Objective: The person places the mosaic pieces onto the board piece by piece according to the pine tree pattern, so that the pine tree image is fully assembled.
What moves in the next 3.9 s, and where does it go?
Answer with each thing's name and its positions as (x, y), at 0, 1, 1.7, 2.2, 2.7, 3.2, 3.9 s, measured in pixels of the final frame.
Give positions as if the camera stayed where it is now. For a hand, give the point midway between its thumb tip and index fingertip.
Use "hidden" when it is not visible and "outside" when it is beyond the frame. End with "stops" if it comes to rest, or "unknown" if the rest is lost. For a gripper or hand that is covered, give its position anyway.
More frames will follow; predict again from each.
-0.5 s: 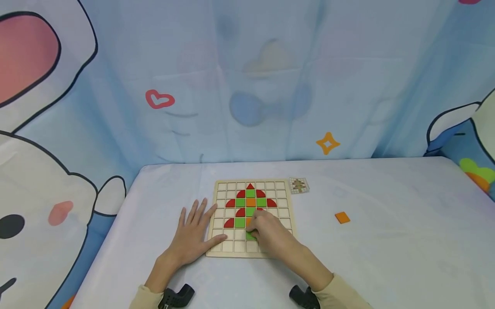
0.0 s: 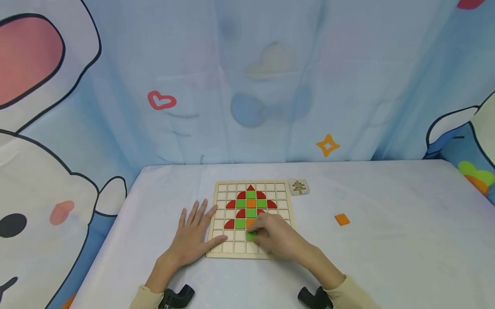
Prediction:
orange square mosaic tile: (342, 220) (342, 219) (346, 221) (335, 223) (273, 232) (252, 245) hidden
right hand: (265, 233) (348, 219) (353, 221) (342, 223) (284, 231) (262, 240) unknown

